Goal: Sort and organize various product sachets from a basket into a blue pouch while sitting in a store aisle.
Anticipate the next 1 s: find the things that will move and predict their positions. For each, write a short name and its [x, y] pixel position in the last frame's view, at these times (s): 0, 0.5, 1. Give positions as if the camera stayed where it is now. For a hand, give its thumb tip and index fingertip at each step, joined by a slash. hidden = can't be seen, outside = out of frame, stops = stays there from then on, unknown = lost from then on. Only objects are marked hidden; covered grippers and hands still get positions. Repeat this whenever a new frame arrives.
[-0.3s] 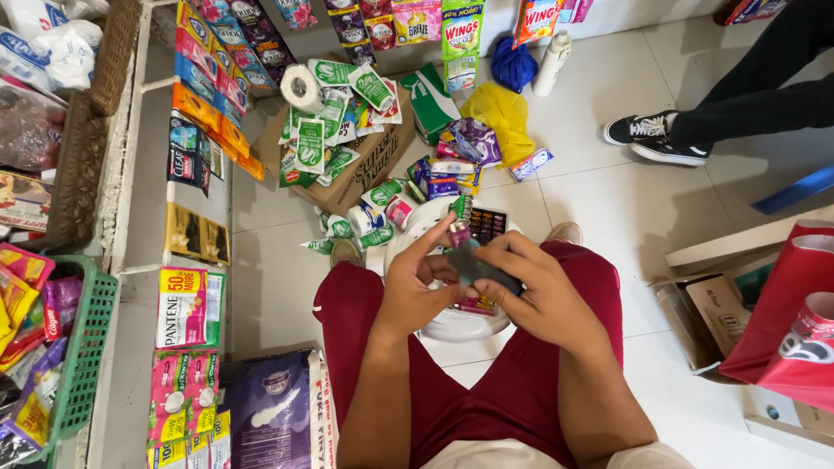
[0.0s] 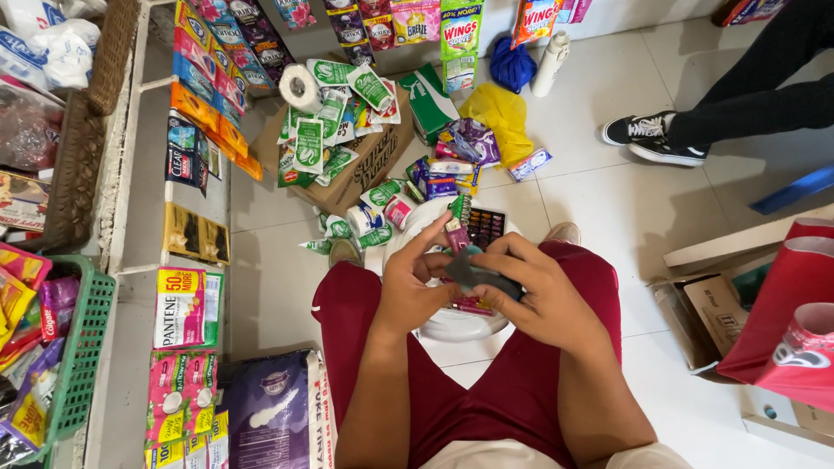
right hand: [479, 289]/[469, 261] [476, 293]/[467, 267] [474, 305]/[466, 275]

